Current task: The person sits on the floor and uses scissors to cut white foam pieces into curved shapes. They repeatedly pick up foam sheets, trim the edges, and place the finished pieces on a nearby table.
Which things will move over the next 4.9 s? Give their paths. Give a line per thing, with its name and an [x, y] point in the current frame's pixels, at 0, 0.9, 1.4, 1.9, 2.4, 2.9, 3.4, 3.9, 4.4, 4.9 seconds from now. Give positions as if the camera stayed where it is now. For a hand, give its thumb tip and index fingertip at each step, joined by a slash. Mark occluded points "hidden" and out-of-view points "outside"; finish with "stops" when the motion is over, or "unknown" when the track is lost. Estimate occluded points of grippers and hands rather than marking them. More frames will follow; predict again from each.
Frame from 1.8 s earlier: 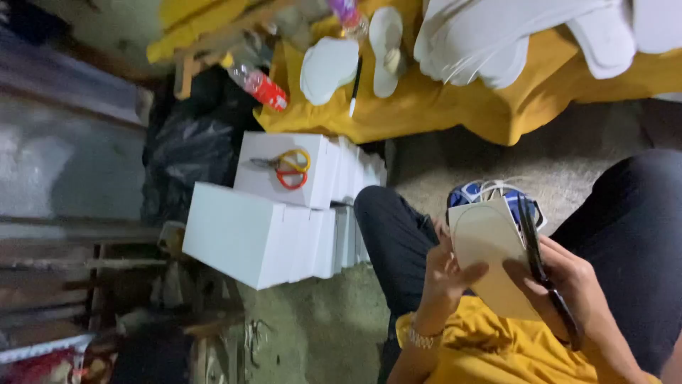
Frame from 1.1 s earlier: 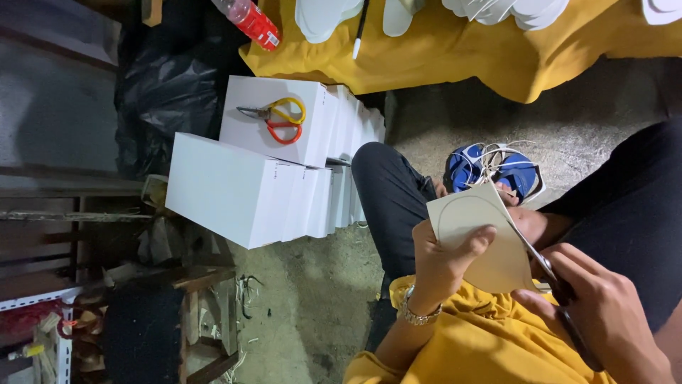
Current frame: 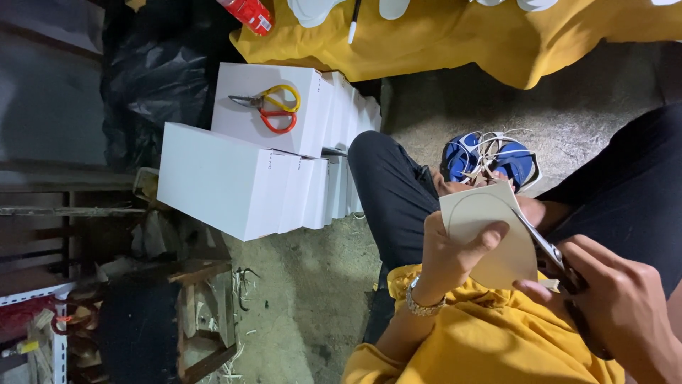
white foam insole piece: [488, 235] [493, 248] [492, 253] [493, 259] [487, 259] [479, 263] [486, 258] [452, 257] [454, 246] [453, 239]
large black-handled scissors: [562, 267] [558, 270] [566, 268] [566, 267] [566, 265] [567, 267] [582, 262] [555, 275] [567, 276] [572, 273]
left hand: [502, 231]/[499, 216] [505, 239]/[506, 224] [501, 249]/[507, 230] [504, 256]/[508, 241] [503, 259]/[506, 244] [497, 259]/[504, 249] [453, 244]/[481, 245] [519, 282]/[517, 288] [517, 269]/[510, 245] [511, 267]/[510, 247]
right hand: [519, 282]/[573, 283] [516, 289]/[581, 289] [522, 292]/[591, 293] [523, 293]/[591, 294] [524, 294]/[589, 291] [527, 297]/[576, 282] [542, 287]/[601, 284] [517, 288]/[568, 289] [524, 305]/[583, 296] [527, 302]/[588, 295]

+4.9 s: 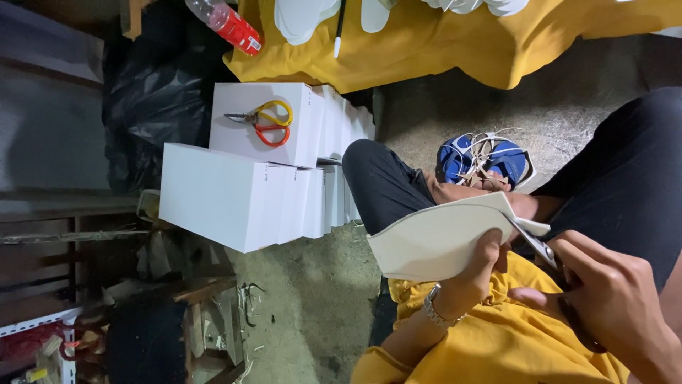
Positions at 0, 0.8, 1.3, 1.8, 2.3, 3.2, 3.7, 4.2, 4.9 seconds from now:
white foam insole piece: [442, 237] [435, 232] [436, 226] [427, 220] [430, 213] [438, 219] [446, 216] [460, 220] [441, 210]
left hand: [500, 260]/[497, 240] [444, 228]/[501, 230] [476, 249]/[498, 243] [500, 225]/[505, 197] [486, 233]/[471, 204] [499, 248]/[476, 195] [500, 255]/[478, 197] [481, 254]/[458, 209] [478, 230]/[461, 201]
right hand: [514, 291]/[572, 281] [519, 287]/[587, 287] [513, 283]/[578, 280] [515, 288]/[580, 273] [516, 284]/[594, 283] [517, 296]/[567, 263] [517, 294]/[579, 274] [523, 284]/[590, 282] [519, 284]/[588, 281]

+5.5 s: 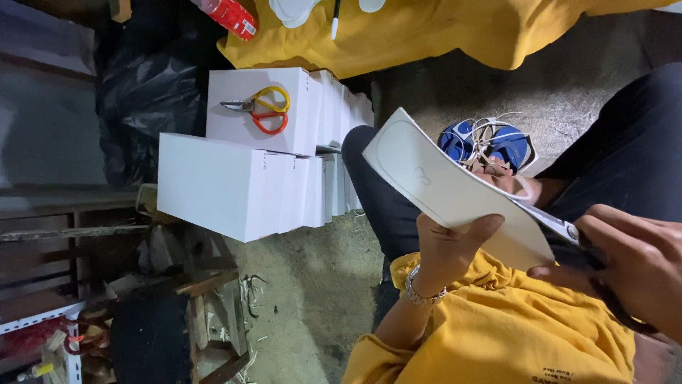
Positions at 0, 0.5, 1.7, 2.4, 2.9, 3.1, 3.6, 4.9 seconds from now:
white foam insole piece: [456, 195] [466, 196] [474, 205] [481, 209] [488, 213] [489, 214] [493, 211] [496, 204]
large black-handled scissors: [575, 235] [573, 231] [562, 234] [561, 233] [563, 232] [564, 231] stops
left hand: [500, 221]/[479, 182] [508, 228]/[490, 191] [488, 210]/[481, 196] [501, 214]/[493, 217] [505, 218]/[500, 205] [510, 221]/[503, 207] [519, 228]/[512, 211] [491, 194]/[490, 188]
right hand: [530, 267]/[601, 259] [528, 270]/[584, 251] [515, 278]/[574, 248] [513, 279]/[585, 252] [515, 277]/[580, 251] [516, 267]/[593, 253] [515, 278]/[570, 237] [514, 260]/[589, 251]

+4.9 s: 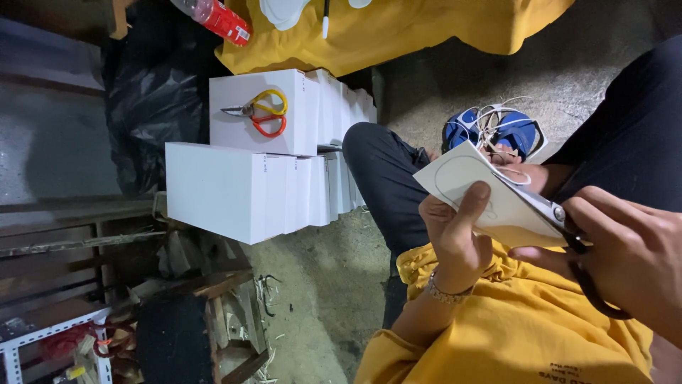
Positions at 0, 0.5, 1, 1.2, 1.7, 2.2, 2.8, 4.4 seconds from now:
white foam insole piece: [488, 197] [493, 205] [490, 204] [488, 205] [485, 214] [481, 214] [477, 222] [462, 203]
left hand: [481, 188]/[482, 181] [493, 192]/[494, 192] [495, 202]/[494, 196] [498, 199]/[497, 197] [504, 209]/[499, 195] [494, 221]/[496, 193] [493, 227]/[500, 213] [500, 199]/[504, 180]
right hand: [512, 253]/[590, 240] [517, 251]/[591, 241] [517, 261]/[584, 237] [519, 263]/[592, 241] [525, 268]/[577, 239] [534, 270]/[587, 238] [528, 276]/[578, 240] [508, 259]/[572, 241]

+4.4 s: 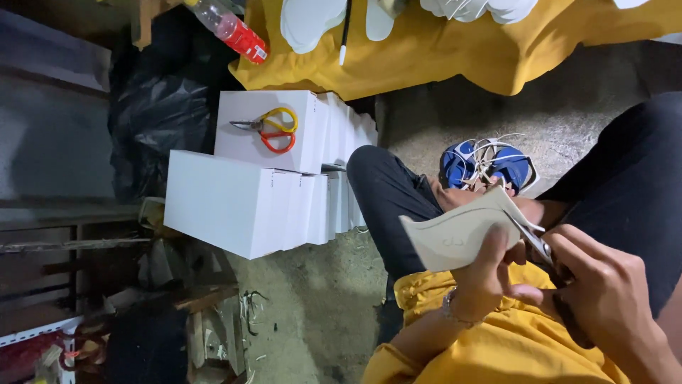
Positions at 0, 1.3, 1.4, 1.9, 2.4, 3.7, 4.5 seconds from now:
white foam insole piece: [464, 234] [452, 237] [442, 237] [430, 225] [426, 213] [442, 211] [448, 208]
large black-handled scissors: [549, 258] [567, 266] [570, 264] [568, 259] [569, 261] [569, 259] [557, 255]
left hand: [501, 232]/[504, 214] [498, 251]/[509, 243] [498, 255]/[512, 246] [490, 245]/[509, 240] [501, 237]/[497, 215] [487, 247]/[468, 208] [491, 241]/[475, 203]
right hand: [508, 291]/[568, 277] [528, 299]/[581, 279] [528, 304]/[578, 274] [527, 305]/[575, 269] [531, 305]/[582, 279] [531, 298]/[588, 275] [521, 300]/[569, 270]

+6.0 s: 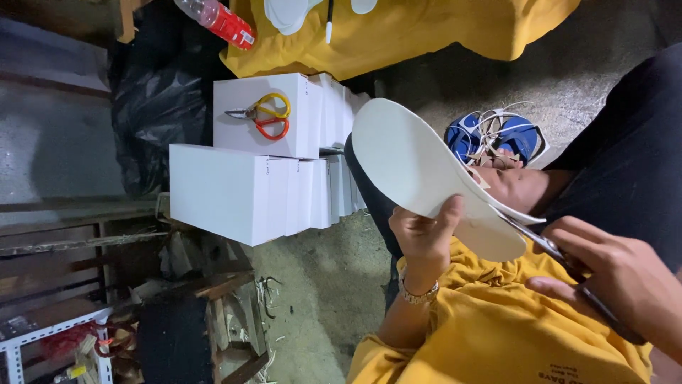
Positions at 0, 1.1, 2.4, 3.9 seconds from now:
white foam insole piece: [435, 179] [445, 164] [451, 183] [460, 198]
large black-handled scissors: [559, 256] [555, 258] [551, 260] [543, 259]
left hand: [460, 204]/[453, 197] [466, 186]/[461, 203] [479, 206]/[473, 208] [498, 225]/[484, 211]
right hand: [528, 280]/[550, 262] [527, 281]/[554, 273] [515, 287]/[550, 268] [507, 284]/[530, 257]

